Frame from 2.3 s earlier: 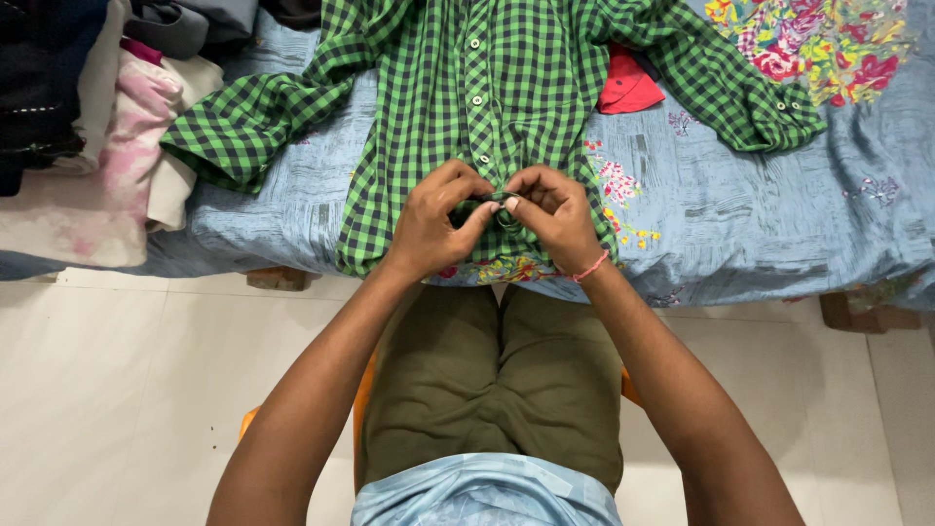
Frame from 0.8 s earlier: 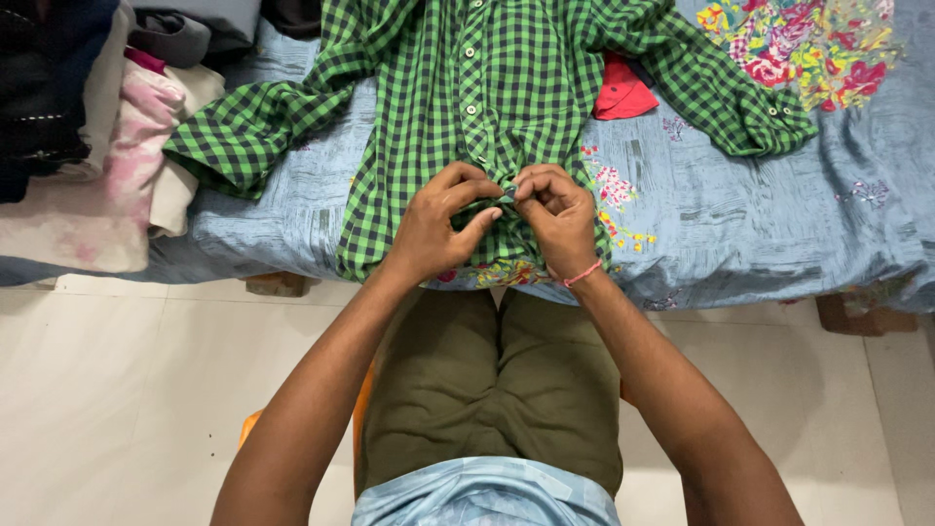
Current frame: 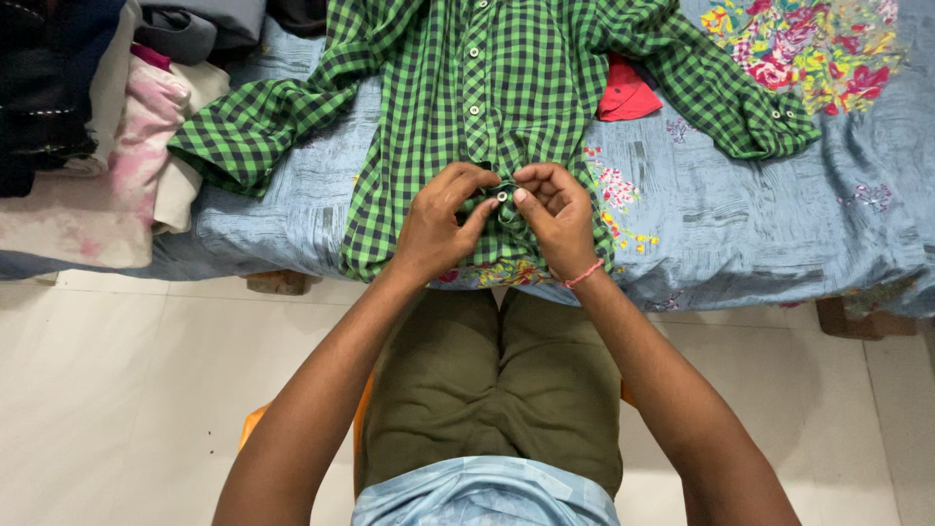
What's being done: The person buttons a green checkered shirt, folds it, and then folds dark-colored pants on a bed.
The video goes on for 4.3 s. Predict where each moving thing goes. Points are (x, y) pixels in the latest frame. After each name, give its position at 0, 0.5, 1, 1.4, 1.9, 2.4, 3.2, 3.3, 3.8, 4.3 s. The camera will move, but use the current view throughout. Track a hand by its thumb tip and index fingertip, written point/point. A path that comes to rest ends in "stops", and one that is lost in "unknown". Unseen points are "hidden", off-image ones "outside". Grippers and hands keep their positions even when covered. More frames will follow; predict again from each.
left hand: (494, 200)/(495, 180) (494, 204)/(492, 190) (494, 203)/(491, 187) (494, 203)/(494, 190) (495, 210)/(486, 196) (499, 214)/(492, 203) (505, 214)/(495, 191) (503, 212)/(497, 192) (485, 213)/(497, 197) (442, 197)/(484, 164)
right hand: (518, 193)/(520, 177) (505, 207)/(504, 187) (504, 203)/(503, 188) (508, 201)/(507, 193) (505, 208)/(507, 191) (513, 203)/(517, 195) (527, 202)/(514, 197) (526, 198)/(518, 189) (522, 187)/(518, 179) (511, 239)/(504, 197)

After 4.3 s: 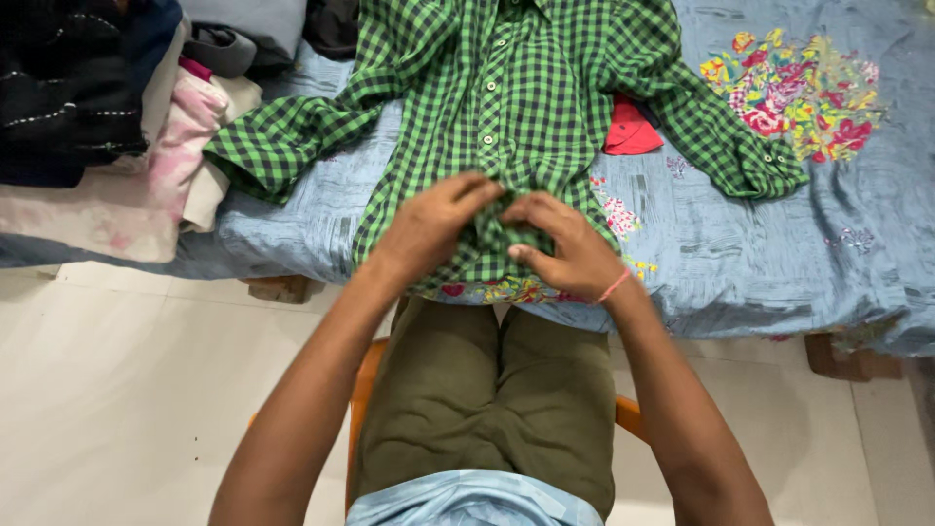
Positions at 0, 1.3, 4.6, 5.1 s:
green checkered shirt: (494, 124) (504, 137) (509, 96) (522, 116)
left hand: (452, 214)/(494, 184) (316, 215)/(314, 202) (563, 139)/(561, 105) (452, 78)/(466, 77)
right hand: (516, 256)/(510, 216) (695, 211)/(675, 181) unknown

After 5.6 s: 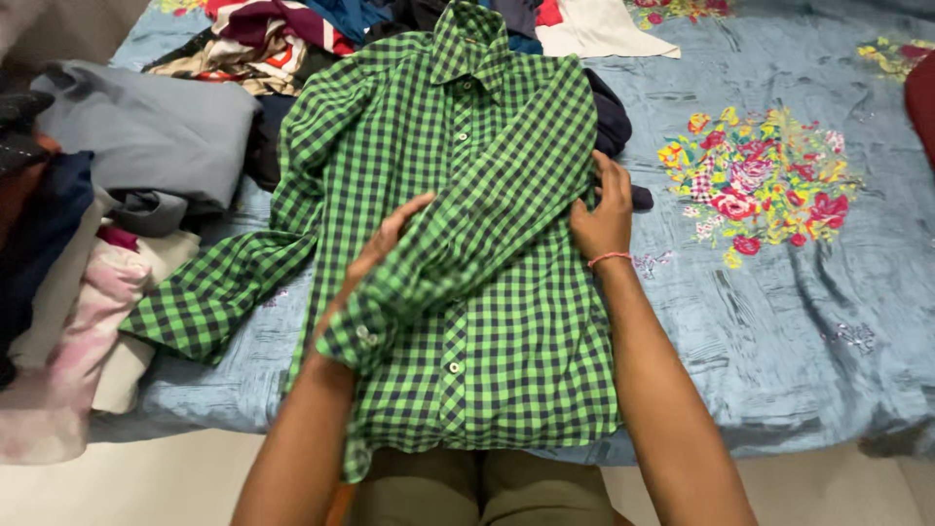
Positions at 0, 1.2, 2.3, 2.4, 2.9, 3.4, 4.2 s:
green checkered shirt: (460, 234) (472, 231) (452, 244) (455, 247) (444, 246) (456, 231) (435, 224)
left hand: (385, 224)/(421, 203) (349, 356)/(353, 314) (207, 284)/(200, 271) (192, 250)/(183, 241) (531, 375)/(536, 356) (347, 181)/(332, 137) (346, 196)/(349, 125)
right hand: (580, 200)/(596, 152) (599, 192)/(596, 170) (600, 197)/(605, 172) (602, 195)/(606, 171) (600, 193)/(607, 169) (578, 192)/(583, 171) (632, 257)/(656, 192)

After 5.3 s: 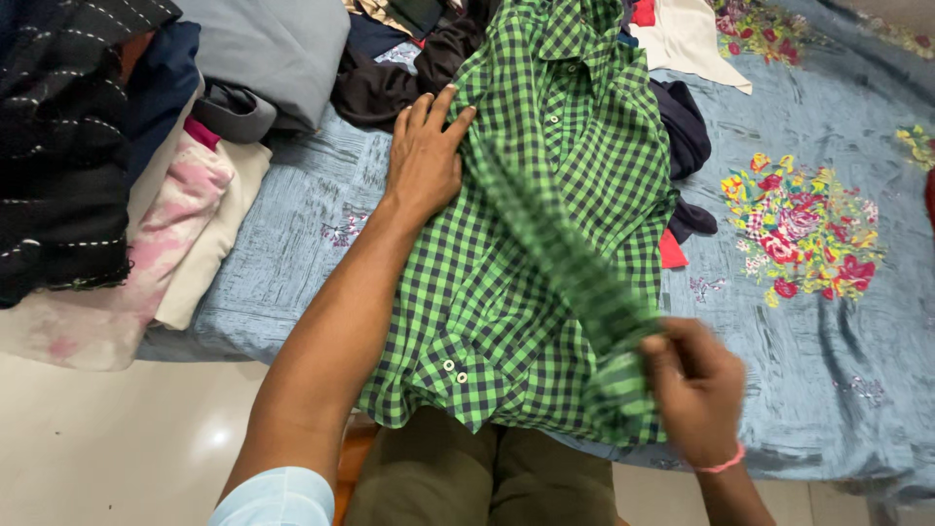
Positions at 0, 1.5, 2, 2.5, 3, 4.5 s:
green checkered shirt: (533, 219) (538, 231) (541, 234) (539, 235) (532, 248) (526, 330)
left hand: (449, 154)/(470, 110) (443, 161)/(472, 114) (446, 166)/(469, 114) (500, 208)/(510, 169) (411, 344)/(396, 287) (320, 394)/(324, 375)
right hand: (643, 342)/(651, 332) (687, 388)/(663, 361) (702, 382)/(697, 374) (650, 374)/(649, 366) (639, 375)/(670, 385) (643, 448)/(675, 410)

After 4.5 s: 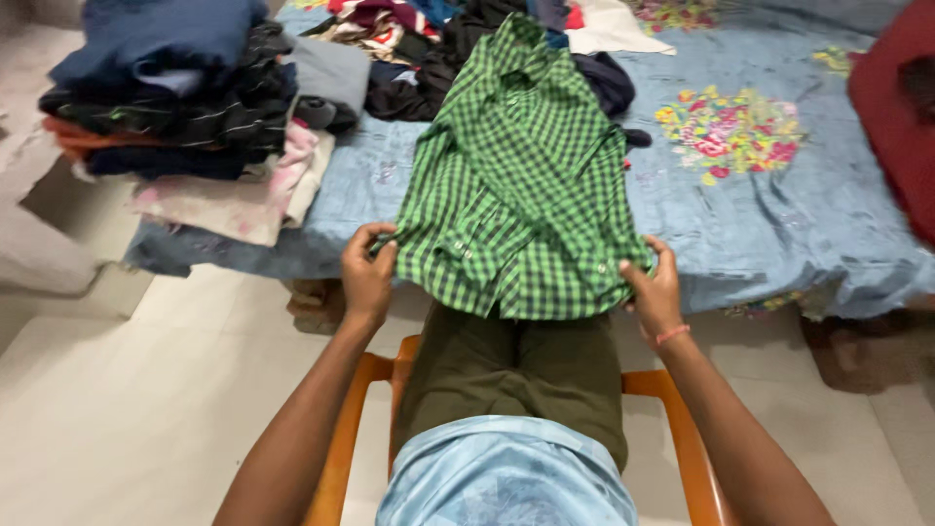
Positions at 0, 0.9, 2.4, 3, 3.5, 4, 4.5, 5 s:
green checkered shirt: (519, 183) (529, 150) (534, 174) (537, 168) (534, 172) (520, 199) (514, 172) (453, 165)
left hand: (394, 242)/(396, 231) (398, 113)/(398, 107) (498, 109)/(494, 96) (444, 149)/(466, 132) (539, 171)/(526, 125) (521, 212)/(505, 164) (578, 209)/(576, 200) (470, 207)/(464, 194)
right hand: (623, 262)/(644, 237) (675, 157)/(674, 147) (575, 106)/(589, 86) (635, 180)/(613, 154) (550, 167)/(553, 127) (622, 137)/(634, 138) (605, 141)/(608, 138) (480, 82)/(483, 73)

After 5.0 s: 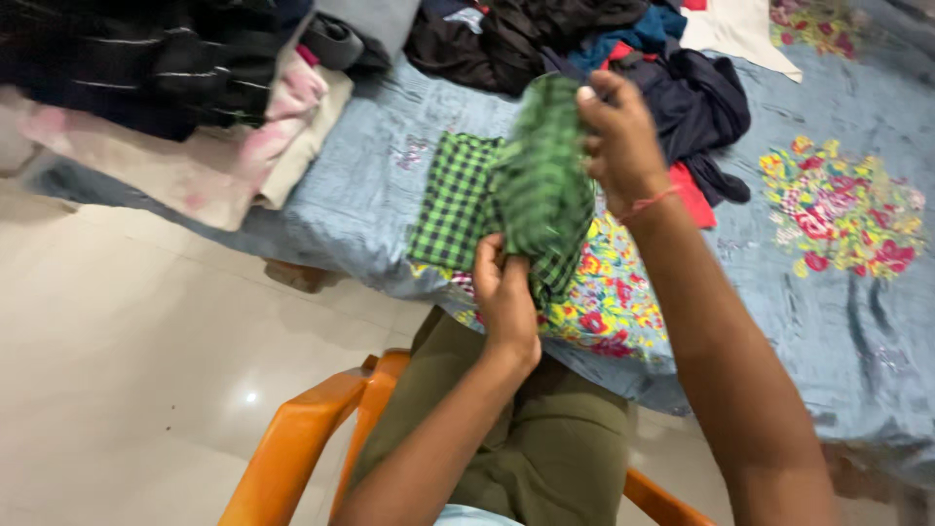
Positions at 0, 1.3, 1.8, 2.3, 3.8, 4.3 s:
green checkered shirt: (514, 197) (517, 210) (514, 169) hidden outside outside
left hand: (519, 255)/(516, 233) (474, 189)/(453, 167) (361, 93)/(380, 104) (348, 96)/(372, 104) (359, 104)/(377, 115) (462, 141)/(464, 133)
right hand: (584, 95)/(587, 78) (574, 217)/(569, 221) (545, 152)/(550, 114) unknown

